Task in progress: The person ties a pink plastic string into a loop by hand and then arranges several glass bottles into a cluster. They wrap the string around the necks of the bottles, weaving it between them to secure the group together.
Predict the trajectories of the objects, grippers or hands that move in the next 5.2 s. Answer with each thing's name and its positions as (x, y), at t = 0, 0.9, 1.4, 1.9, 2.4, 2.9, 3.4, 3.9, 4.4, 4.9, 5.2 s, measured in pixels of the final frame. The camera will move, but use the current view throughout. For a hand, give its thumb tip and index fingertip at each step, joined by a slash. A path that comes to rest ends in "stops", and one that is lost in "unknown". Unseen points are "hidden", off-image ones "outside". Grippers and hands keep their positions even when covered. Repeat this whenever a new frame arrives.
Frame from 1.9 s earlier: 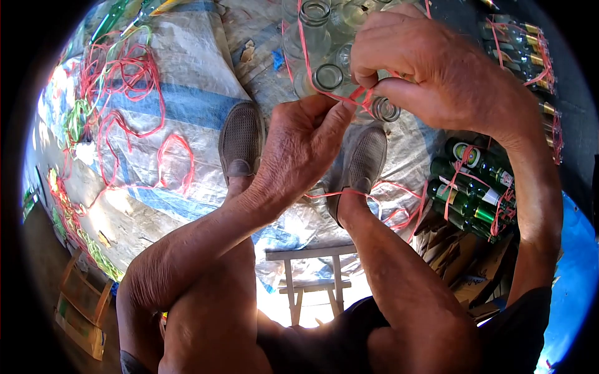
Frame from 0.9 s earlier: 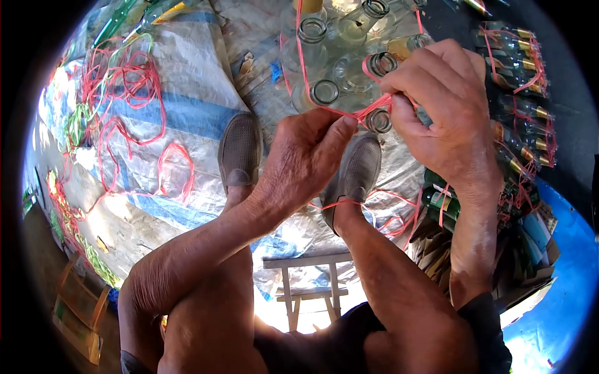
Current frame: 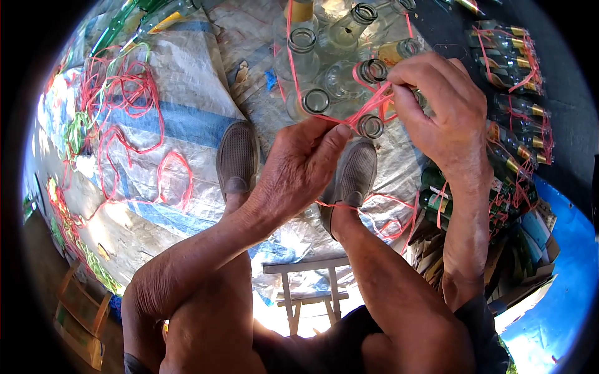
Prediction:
pink plastic string: (363, 112) (358, 108) (358, 105) (355, 107) (345, 113) (339, 110) (337, 111) (351, 106) (342, 107) stops
left hand: (349, 130)/(347, 140) (350, 126)/(354, 140) (351, 127)/(356, 140) (345, 132)/(346, 148) (319, 137)/(322, 139) (308, 137)/(306, 142) (303, 133)/(304, 131) (319, 97)/(320, 97) (310, 77)/(305, 82) (296, 84)/(291, 82) (290, 87)/(287, 84)
right hand: (404, 84)/(399, 76) (400, 59)/(391, 46) (376, 44)/(371, 37) (371, 63)/(357, 52) (376, 116)/(382, 57) (353, 122)/(373, 66) (342, 126)/(372, 60) (345, 124)/(372, 62) (347, 127)/(371, 63) (355, 125)/(372, 60) (352, 127)/(374, 60)

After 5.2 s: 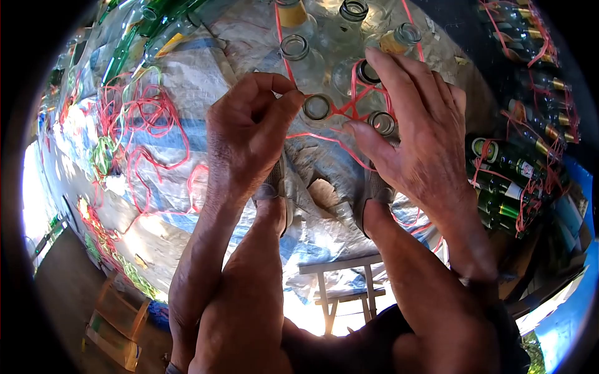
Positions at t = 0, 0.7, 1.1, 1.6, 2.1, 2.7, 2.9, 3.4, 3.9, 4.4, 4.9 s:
pink plastic string: (346, 107) (350, 104) (350, 105) (346, 108) (312, 92) (313, 91) (313, 90) (330, 88) (340, 84) (341, 76) (336, 82)
left hand: (294, 96)/(291, 92) (295, 98)/(296, 95) (298, 95)/(301, 92) (303, 89)/(307, 84) (311, 82)/(312, 87) (315, 78)/(315, 86) (315, 78)/(316, 83) (315, 80)/(318, 83) (314, 81)/(319, 85) (315, 81)/(318, 84) (301, 88)/(300, 83)
right hand: (365, 127)/(372, 55) (366, 122)/(376, 49) (368, 126)/(375, 49) (362, 81)/(336, 57) (343, 92)/(320, 79) (343, 79)/(339, 71) (344, 84)/(350, 76) (364, 86)/(375, 82) (405, 73)/(415, 67) (402, 53)/(406, 49) (398, 59)/(389, 44)

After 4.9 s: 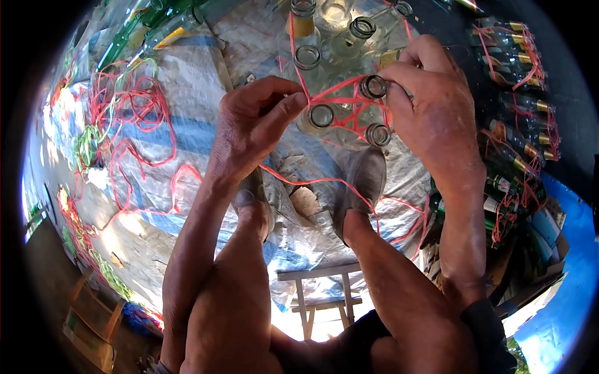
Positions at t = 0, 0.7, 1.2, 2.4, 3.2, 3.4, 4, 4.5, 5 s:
pink plastic string: (337, 96) (338, 90) (344, 91) (365, 180) (360, 200) (357, 198) (367, 214) (369, 212) (367, 207)
cluster of clear glass bottles: (348, 69) (348, 69) (353, 62) (345, 114) (350, 124) (346, 119) (349, 134) stops
left hand: (304, 98)/(301, 93) (289, 87)/(293, 49) (294, 80)/(305, 47) (327, 190)/(323, 171) (335, 199)/(331, 177) (333, 199)/(327, 178) (344, 218)/(337, 205) (346, 217)/(332, 201) (341, 214)/(336, 200)
right hand: (396, 80)/(389, 66) (375, 152)/(388, 127) (367, 152)/(384, 125) (422, 180)/(424, 159) (370, 227)/(387, 203) (366, 211)/(381, 191) (387, 214)/(390, 193) (385, 218)/(395, 192) (367, 214)/(386, 179)

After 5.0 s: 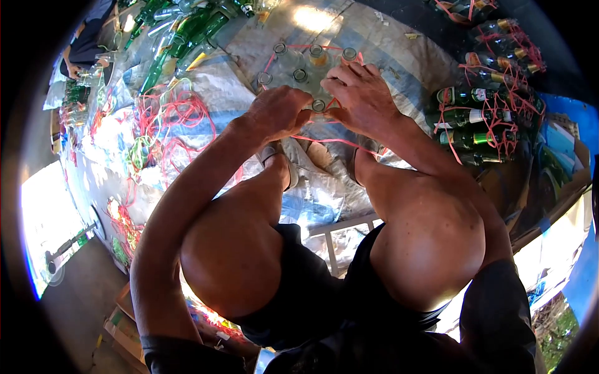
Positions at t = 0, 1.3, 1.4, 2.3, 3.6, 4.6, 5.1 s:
pink plastic string: (328, 108) (332, 100) (332, 100) (330, 101) (320, 103) (313, 105) (302, 105)
cluster of clear glass bottles: (312, 77) (317, 62) (317, 61) (315, 77) (311, 77) (305, 77) (299, 71)
left hand: (310, 115)/(306, 108) (318, 92)/(314, 90) (318, 90)/(314, 88) (303, 91)/(299, 93) (298, 108)/(298, 111) (302, 108)/(305, 113) (302, 108)/(303, 116)
right hand: (328, 112)/(328, 84) (335, 110)/(327, 82) (336, 109)/(326, 80) (337, 90)/(325, 74) (339, 79)/(326, 63) (335, 80)/(319, 72) (323, 93)/(304, 100)

